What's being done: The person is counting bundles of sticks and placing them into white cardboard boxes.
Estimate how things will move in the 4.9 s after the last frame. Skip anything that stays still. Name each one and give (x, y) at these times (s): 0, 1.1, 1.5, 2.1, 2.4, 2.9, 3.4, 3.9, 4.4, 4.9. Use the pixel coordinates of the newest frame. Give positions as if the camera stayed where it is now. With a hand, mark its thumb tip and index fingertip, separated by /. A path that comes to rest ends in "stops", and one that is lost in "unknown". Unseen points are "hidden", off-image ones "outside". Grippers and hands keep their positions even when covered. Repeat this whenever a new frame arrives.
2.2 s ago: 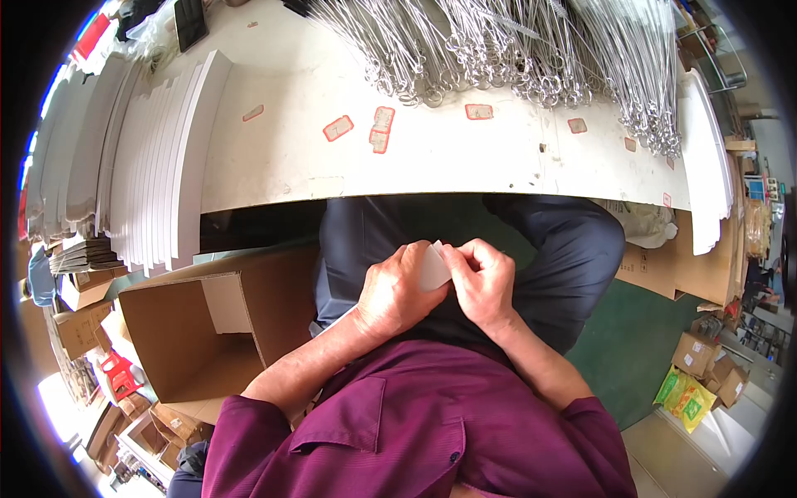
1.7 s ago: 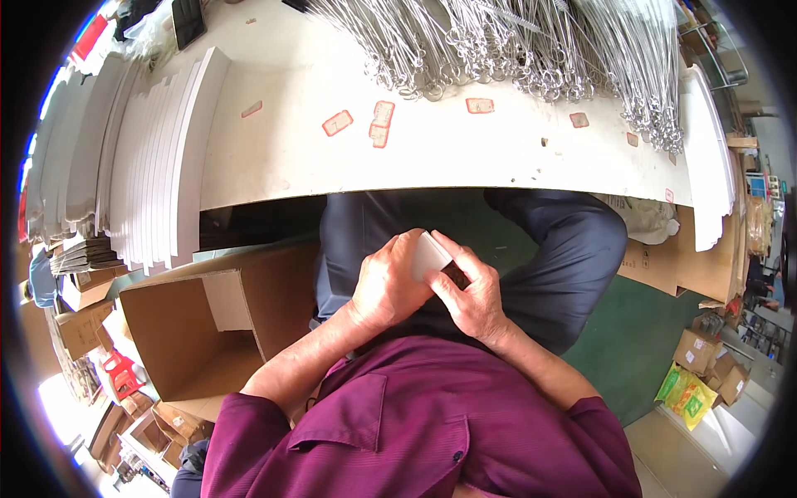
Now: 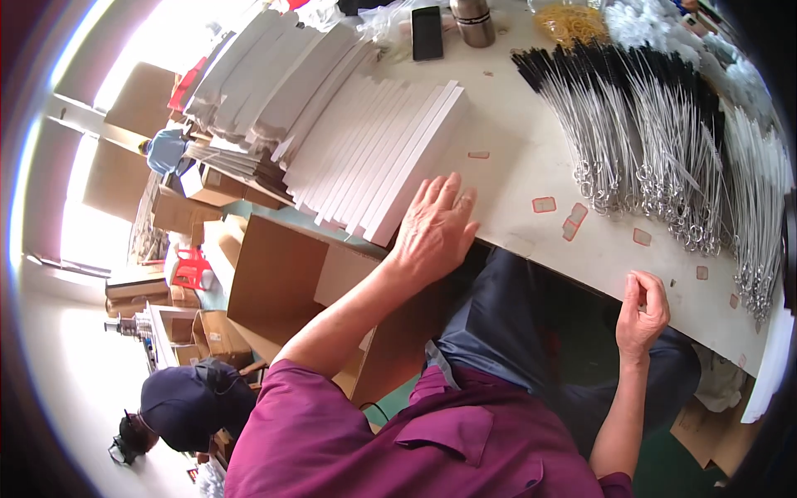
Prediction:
long white cardboard box: hidden hidden hidden hidden hidden (778, 332) hidden hidden (671, 270) (632, 253)
left hand: (473, 226)/(469, 191) (293, 207)/(305, 202) (304, 227)/(286, 207) (525, 216)/(528, 195) (523, 211)/(526, 195) (514, 208)/(515, 193) (515, 210)/(518, 195) (520, 210)/(522, 196) (632, 319)/(670, 277) (625, 285)/(661, 246)
right hand: (634, 277)/(633, 274) (639, 273)/(639, 274) (642, 274)/(642, 275) (645, 296)/(648, 296) (750, 372)/(769, 364) (749, 384)/(765, 378) unknown

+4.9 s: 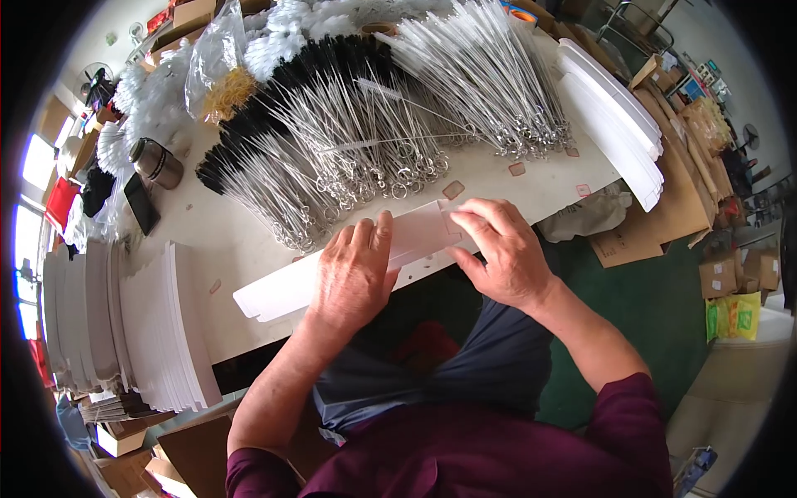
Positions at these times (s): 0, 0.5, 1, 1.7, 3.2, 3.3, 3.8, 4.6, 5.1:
long white cardboard box: (349, 261) (337, 284) (335, 281) (346, 290) (368, 277) (370, 277) (378, 291) (368, 333) (366, 353)
left hand: (391, 272)/(387, 217) (392, 277)/(388, 231) (394, 276)/(389, 234) (405, 286)/(395, 247) (400, 316)/(365, 260) (387, 324)/(352, 268) (331, 333)/(298, 296) (391, 349)/(365, 302) (406, 346)/(381, 300)
right hand: (457, 257)/(454, 217) (431, 256)/(436, 235) (443, 239)/(436, 252) (427, 278)/(411, 238) (397, 298)/(378, 253) (410, 291)/(396, 243) (461, 264)/(449, 232) (410, 312)/(412, 288) (402, 325)/(407, 324)

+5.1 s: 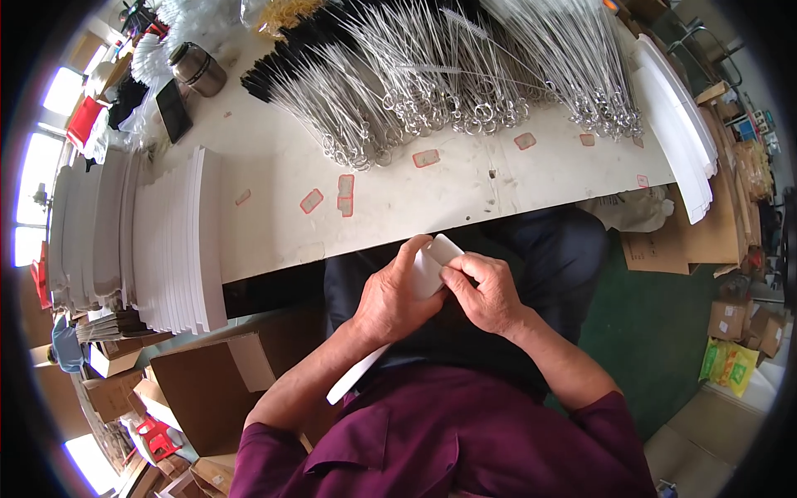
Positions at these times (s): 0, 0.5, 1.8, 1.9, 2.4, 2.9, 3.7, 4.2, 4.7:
long white cardboard box: (405, 293) (404, 298) (409, 304) (409, 305) (412, 310) (410, 304) (409, 304) (333, 283) (296, 181)
left hand: (441, 294)/(426, 239) (443, 291)/(427, 263) (443, 300)/(421, 284) (444, 302)/(423, 284) (442, 310)/(425, 282) (437, 301)/(423, 279) (432, 295)/(419, 280) (364, 294)/(358, 249) (294, 205)/(318, 171)
right hand: (445, 270)/(450, 270) (441, 274)/(446, 243) (437, 270)/(445, 279) (438, 271)/(447, 279) (435, 280)/(445, 288) (428, 298)/(429, 271) (429, 292)/(425, 269) (453, 246)/(449, 215) (473, 178)/(472, 170)

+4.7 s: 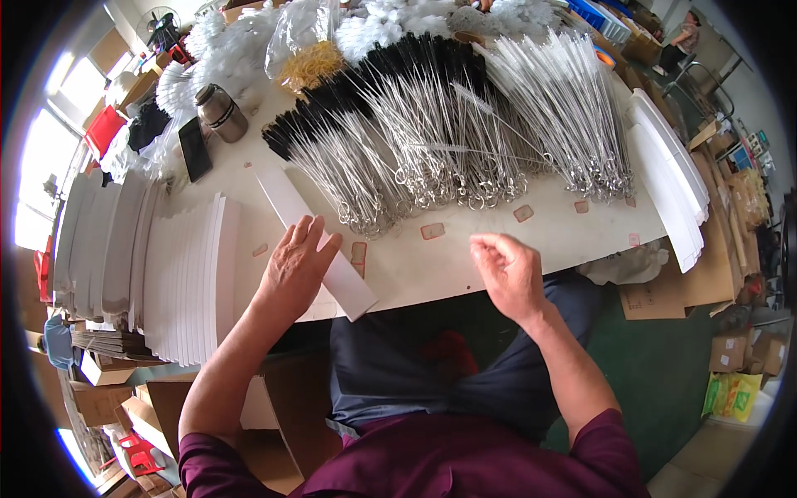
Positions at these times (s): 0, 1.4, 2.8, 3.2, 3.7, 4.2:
bunch of black-bristled wire brushes: hidden (420, 129) (360, 37) (358, 20) (539, 169) (606, 185)
left hand: (310, 264)/(335, 234) (442, 183)/(438, 179) (264, 3)/(273, 7) (271, 60)/(265, 67) (496, 317)/(505, 316) (566, 188)/(557, 185)
right hand: (476, 250)/(475, 242) (479, 170)/(481, 160) (414, 148)/(419, 124) (406, 149)/(396, 143) (543, 175)/(499, 173) (592, 206)/(576, 208)

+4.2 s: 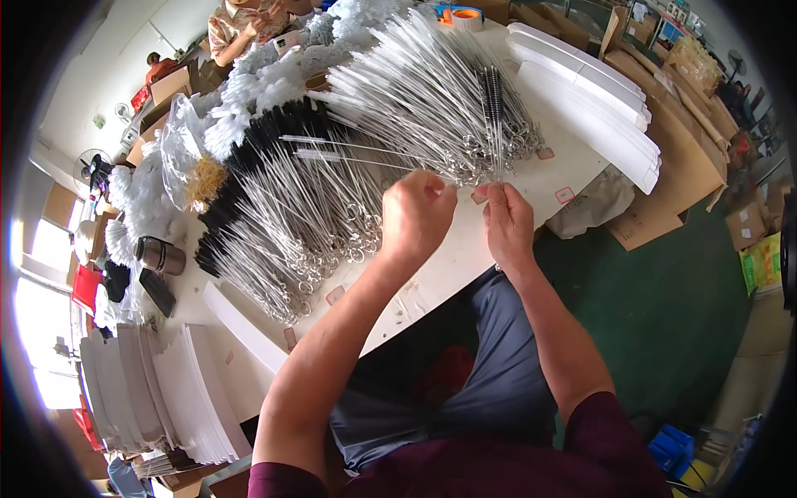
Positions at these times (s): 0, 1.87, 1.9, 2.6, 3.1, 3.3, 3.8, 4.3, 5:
bunch of black-bristled wire brushes: (498, 156) (497, 152) (494, 154) (444, 121) (433, 114) (431, 108) (438, 102) (437, 106) (360, 175)
bunch of white-bristled wire brushes: hidden (414, 125) (412, 125) (390, 118) (384, 121) (375, 123) (335, 135) (211, 206) (337, 325)
left hand: (448, 188)/(440, 188) (420, 152)/(422, 162) (419, 151)/(421, 160) (418, 141)/(423, 152) (411, 150)/(419, 157) (396, 151)/(406, 162) (326, 166)/(327, 196) (129, 260)/(133, 288) (262, 366)/(270, 380)
right hand: (491, 187)/(477, 197) (488, 194)/(476, 201) (490, 194)/(479, 201) (450, 136)/(444, 159) (430, 118)/(426, 139) (429, 116)/(423, 136) (431, 114)/(427, 131) (433, 114)/(426, 130) (380, 192)/(397, 212)

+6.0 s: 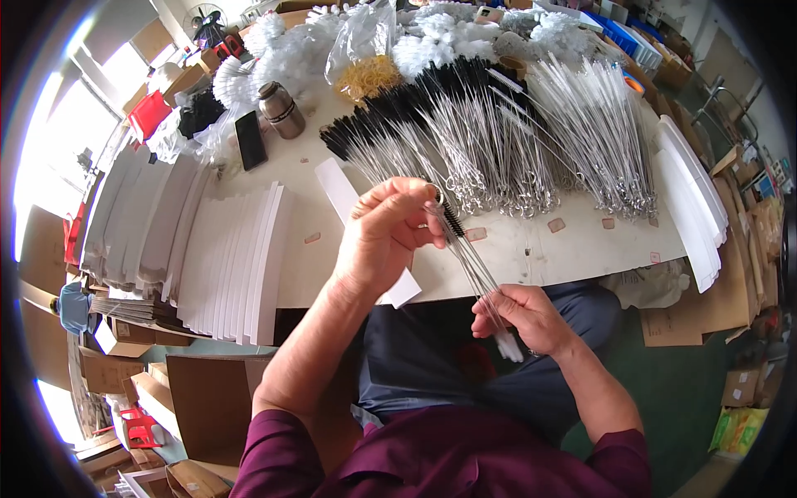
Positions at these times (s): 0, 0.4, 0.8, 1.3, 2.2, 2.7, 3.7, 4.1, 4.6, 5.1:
long white cardboard box: (357, 227) (357, 227) (357, 227) (357, 227) (336, 251) (347, 263) (412, 352) (388, 334) (366, 337) (372, 344)
bunch of black-bristled wire brushes: (483, 276) (478, 254) (481, 264) (480, 279) (492, 292) (503, 278) (492, 283) (509, 286) (522, 335) (525, 337)
bunch of white-bristled wire brushes: (473, 274) (468, 265) (471, 266) (474, 277) (486, 291) (498, 277) (487, 283) (504, 286) (519, 339) (522, 342)
left hand: (412, 187)/(426, 193) (420, 179)/(425, 178) (412, 179)/(417, 181) (423, 210)/(423, 200) (355, 253)/(323, 252) (343, 278)/(356, 276) (426, 373)/(432, 321) (397, 344)/(405, 304) (380, 347)/(393, 310) (383, 359)/(407, 324)
right hand: (495, 294)/(479, 312) (487, 285)/(463, 301) (490, 295)/(469, 302) (489, 303)/(475, 320) (504, 314)/(501, 340) (513, 304)/(507, 330) (484, 312)/(491, 332) (527, 304)/(520, 334) (547, 340)/(554, 360) (550, 336)/(559, 349)

